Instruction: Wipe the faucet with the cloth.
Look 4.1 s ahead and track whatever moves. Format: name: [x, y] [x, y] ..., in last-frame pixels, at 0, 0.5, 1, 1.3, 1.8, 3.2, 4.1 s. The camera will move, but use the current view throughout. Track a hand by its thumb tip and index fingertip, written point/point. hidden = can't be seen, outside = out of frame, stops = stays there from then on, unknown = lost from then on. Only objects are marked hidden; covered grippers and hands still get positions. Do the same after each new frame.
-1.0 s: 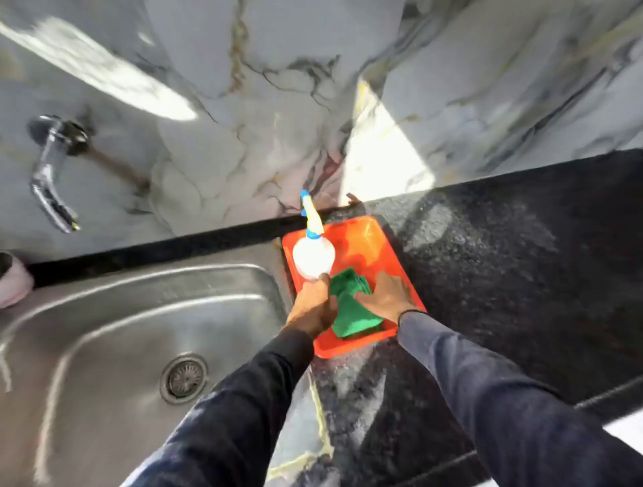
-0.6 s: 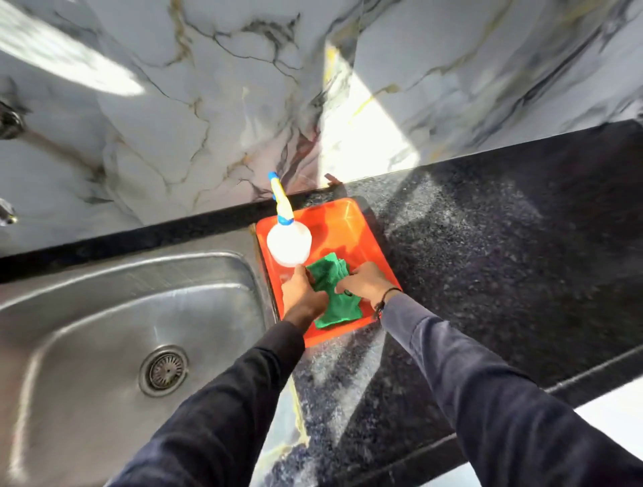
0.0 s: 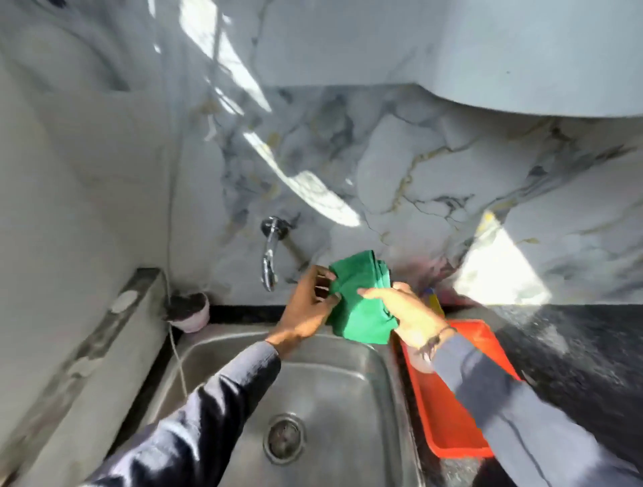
green cloth: [361, 298] [254, 241] [253, 226] [290, 228] [252, 243] [264, 232] [261, 263]
left hand: [332, 299]/[332, 283] [218, 173]/[238, 149] [249, 175]/[261, 149] stops
right hand: [354, 294]/[369, 291] [267, 233]/[250, 234] [271, 223]/[259, 213] [281, 225]/[290, 222] [259, 237]/[248, 235] [255, 233]/[280, 236] [249, 263]/[279, 252]

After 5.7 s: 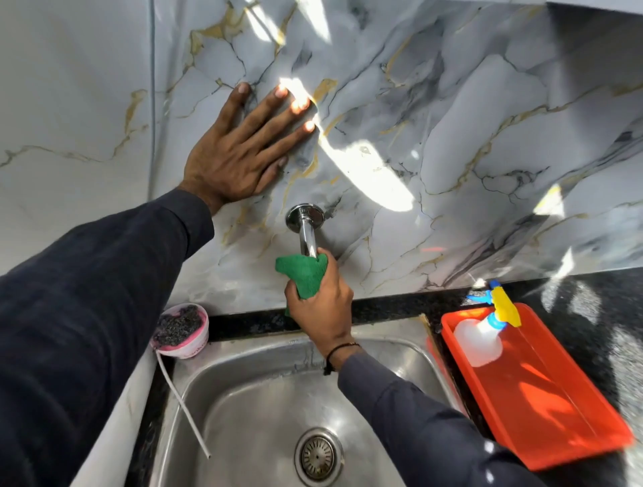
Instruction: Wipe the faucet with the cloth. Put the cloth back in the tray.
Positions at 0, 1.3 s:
green cloth: [304, 273] [542, 373]
left hand: [281, 152]/[305, 112] [495, 355]/[497, 343]
right hand: [293, 278]/[316, 251] [556, 361]/[561, 356]

